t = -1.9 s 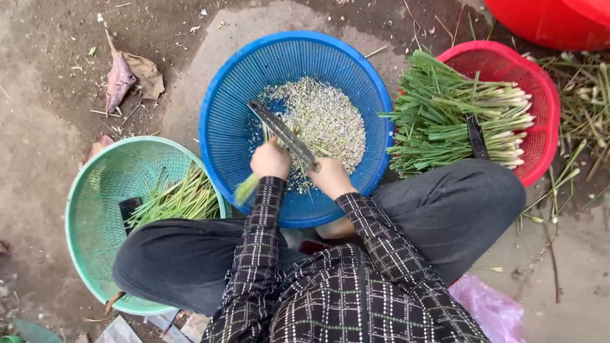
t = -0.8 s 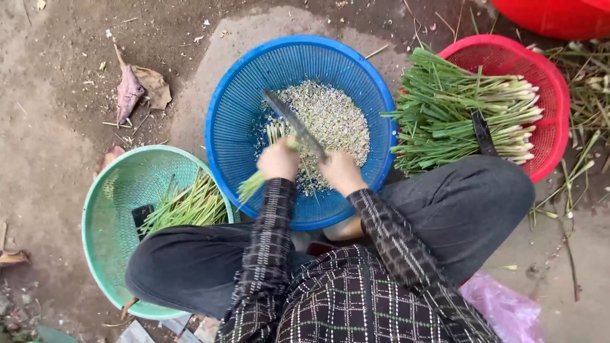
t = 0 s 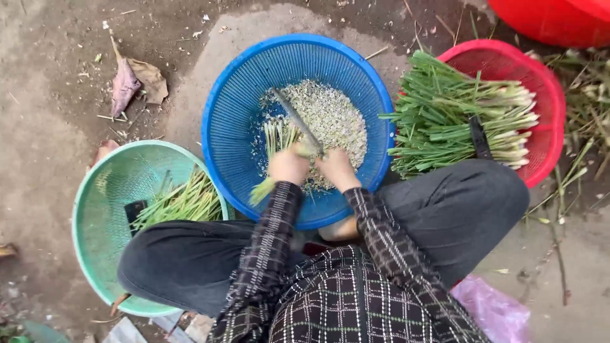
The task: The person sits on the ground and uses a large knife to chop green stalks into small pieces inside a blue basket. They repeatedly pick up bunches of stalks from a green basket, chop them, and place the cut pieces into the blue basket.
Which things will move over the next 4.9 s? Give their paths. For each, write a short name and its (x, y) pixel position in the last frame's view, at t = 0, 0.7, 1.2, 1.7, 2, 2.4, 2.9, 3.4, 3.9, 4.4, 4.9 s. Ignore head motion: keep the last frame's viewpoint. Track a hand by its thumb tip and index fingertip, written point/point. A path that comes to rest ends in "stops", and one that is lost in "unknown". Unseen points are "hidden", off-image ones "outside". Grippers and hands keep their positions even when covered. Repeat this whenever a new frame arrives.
large slotted knife with red-brown handle: (300, 126) (322, 119) (328, 111) (304, 134) (309, 127) (296, 141) (308, 127) (308, 120) (302, 125) (316, 119) (323, 104)
bunch of trimmed lemongrass stalks: (280, 171) (276, 167) (315, 166) (274, 163) (289, 168) (275, 167) (274, 164) (299, 177) (286, 172) (282, 169) (269, 155)
left hand: (300, 161)/(300, 152) (297, 156)/(292, 141) (324, 177)/(323, 169) (295, 146)/(288, 137) (304, 152)/(301, 146) (293, 149)/(289, 141) (290, 148)/(287, 144) (325, 165)/(320, 156) (305, 156)/(303, 150) (306, 159)/(308, 143) (299, 140)/(296, 128)
right hand: (318, 161)/(322, 165) (315, 145)/(325, 156) (312, 153)/(319, 148) (317, 167)/(330, 175) (321, 164)/(328, 175) (316, 172)/(323, 183) (326, 162)/(330, 173) (327, 155)/(329, 154) (324, 158)/(330, 162) (323, 155)/(333, 153) (326, 146)/(338, 145)

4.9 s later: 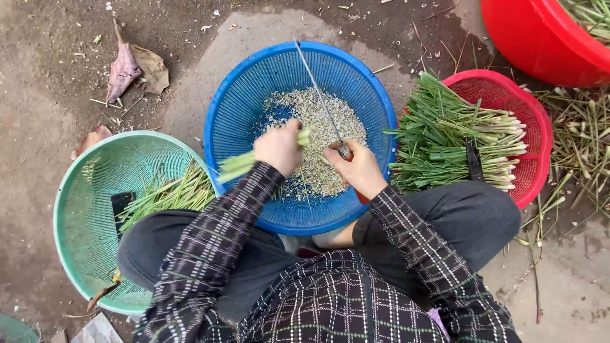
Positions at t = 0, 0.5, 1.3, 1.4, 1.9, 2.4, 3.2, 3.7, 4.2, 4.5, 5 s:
large slotted knife with red-brown handle: (325, 110) (327, 114) (307, 116) (305, 120) (307, 125) (290, 121) (292, 136) (294, 133) (308, 124) (320, 112) (318, 112)
bunch of trimmed lemongrass stalks: (265, 155) (314, 164) (271, 161) (263, 156) (272, 151) (263, 164) (259, 158) (266, 166) (286, 179) (315, 169) (309, 192)
left hand: (296, 143)/(294, 131) (324, 180)/(319, 188) (303, 151)/(300, 136) (291, 142)/(287, 130) (296, 143)/(291, 131) (293, 155)/(290, 147) (283, 143)/(279, 141) (291, 154)/(286, 151) (310, 175)/(310, 161) (323, 172)/(319, 154) (331, 184)/(325, 154)
right hand: (325, 151)/(335, 151) (317, 161)/(323, 157) (325, 150)/(323, 168) (326, 158)/(321, 165) (333, 156)/(334, 172) (313, 154)/(313, 165) (314, 166)/(320, 181) (317, 162)/(317, 178) (323, 154)/(317, 162) (307, 162)/(329, 158) (318, 159)/(326, 151)

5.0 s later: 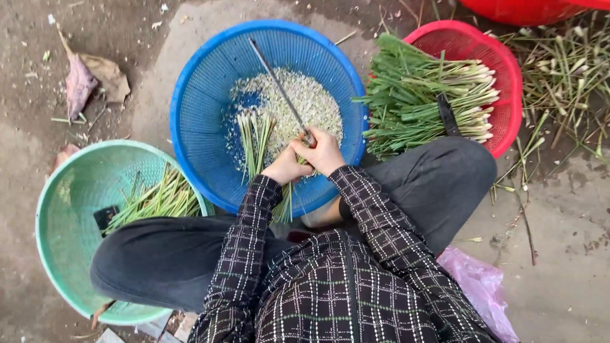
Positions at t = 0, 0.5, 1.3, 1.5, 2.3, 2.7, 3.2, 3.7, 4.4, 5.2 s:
large slotted knife with red-brown handle: (285, 97) (308, 92) (317, 90) (319, 93) (328, 82) (335, 79) (331, 80) (338, 80) (321, 82) (295, 84)
bunch of trimmed lemongrass stalks: (292, 179) (294, 181) (293, 156) (291, 155) (305, 156) (300, 161) (298, 163) (296, 164) (298, 172) (293, 148)
left hand: (313, 167)/(303, 139) (312, 155)/(312, 148) (297, 138)/(294, 125) (294, 135)/(289, 123) (300, 140)/(308, 118) (130, 87)/(152, 75) (294, 160)/(303, 147) (300, 166)/(306, 161) (287, 152)/(291, 148) (302, 153)/(295, 141)
right hand: (294, 144)/(301, 135) (300, 138)/(309, 137) (298, 135)/(307, 126) (297, 142)/(308, 127) (302, 130)/(312, 125) (307, 125)/(315, 120) (302, 126)/(312, 123) (306, 122)/(314, 118) (298, 135)/(306, 130) (286, 140)/(303, 132)

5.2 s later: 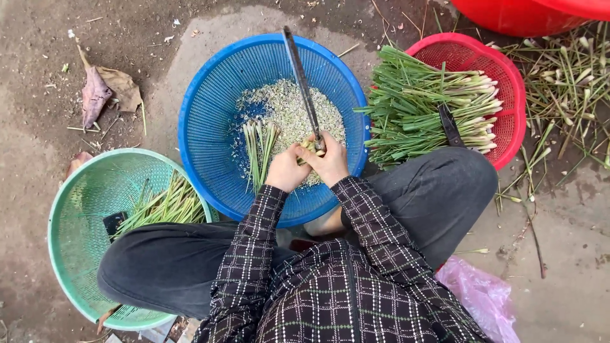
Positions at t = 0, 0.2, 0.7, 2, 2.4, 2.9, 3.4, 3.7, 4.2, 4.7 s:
large slotted knife with red-brown handle: (305, 95) (294, 98) (298, 113) (281, 132) (285, 135) (273, 143) (279, 125) (280, 129) (276, 128) (282, 127)
bunch of trimmed lemongrass stalks: (301, 157) (301, 161) (261, 159) (255, 174) (243, 163) (250, 168) (278, 181) (273, 170) (276, 168) (284, 172)
left hand: (310, 162)/(303, 150) (311, 170)/(309, 167) (277, 147)/(273, 142) (270, 162)/(274, 149) (258, 149)/(261, 140) (263, 151)/(263, 146) (298, 166)/(296, 169) (290, 157)/(288, 158) (291, 158)/(290, 160) (302, 160)/(297, 161)
right hand: (294, 149)/(311, 141) (293, 158)/(309, 143) (316, 150)/(317, 157) (295, 161)/(309, 166) (300, 167)/(315, 170) (296, 171)/(308, 168) (301, 157)/(307, 155) (304, 162)/(311, 169) (304, 156)/(308, 155) (305, 159)/(311, 152)

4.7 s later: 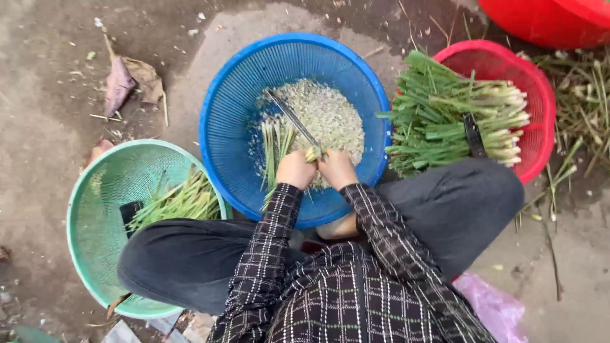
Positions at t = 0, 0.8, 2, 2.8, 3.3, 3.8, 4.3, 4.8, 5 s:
large slotted knife with red-brown handle: (297, 127) (296, 126) (288, 123) (294, 139) (291, 125) (289, 132) (293, 120) (282, 134) (282, 130)
bunch of trimmed lemongrass stalks: (295, 171) (276, 169) (304, 173) (270, 152) (283, 172) (276, 164) (287, 173) (272, 172) (273, 178)
left hand: (314, 161)/(309, 162) (292, 155)/(291, 152) (317, 181)/(314, 179) (278, 145)/(280, 143) (304, 162)/(298, 160) (294, 154)/(288, 151) (307, 165)/(303, 163) (292, 158)/(288, 159) (292, 168)/(289, 164)
right hand: (318, 160)/(324, 153) (319, 162)/(323, 160) (305, 155)/(316, 153) (306, 170)/(324, 175) (308, 158)/(314, 162) (310, 165)/(315, 164) (312, 161)/(316, 158) (304, 165)/(313, 168) (306, 163)/(309, 164)

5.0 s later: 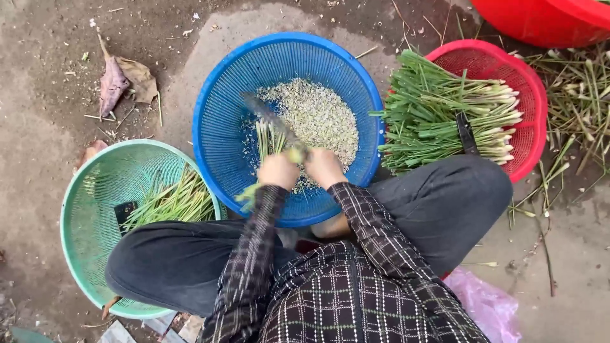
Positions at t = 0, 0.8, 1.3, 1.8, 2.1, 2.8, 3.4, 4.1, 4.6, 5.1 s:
large slotted knife with red-brown handle: (278, 128) (277, 131) (280, 128) (295, 129) (320, 116) (278, 126) (282, 133) (375, 99) (403, 96) (445, 101)
bunch of trimmed lemongrass stalks: (272, 176) (267, 172) (279, 177) (266, 164) (287, 174) (295, 183) (276, 159) (159, 161) (184, 195) hidden
left hand: (290, 165)/(287, 161) (288, 157)/(285, 155) (297, 165)/(298, 158) (277, 153)/(276, 152) (312, 163)/(306, 154) (312, 178)/(315, 176) (291, 150)/(289, 152) (176, 145)/(179, 146) (199, 192)/(185, 185) (264, 128)/(261, 124)
right hand: (304, 160)/(307, 161) (309, 161)/(314, 164) (311, 155)/(313, 161) (310, 159)/(315, 162) (323, 150)/(326, 153) (298, 158)/(311, 158) (303, 163)/(313, 170) (351, 170)/(355, 171) (368, 163)/(374, 178) (383, 168)/(372, 178)

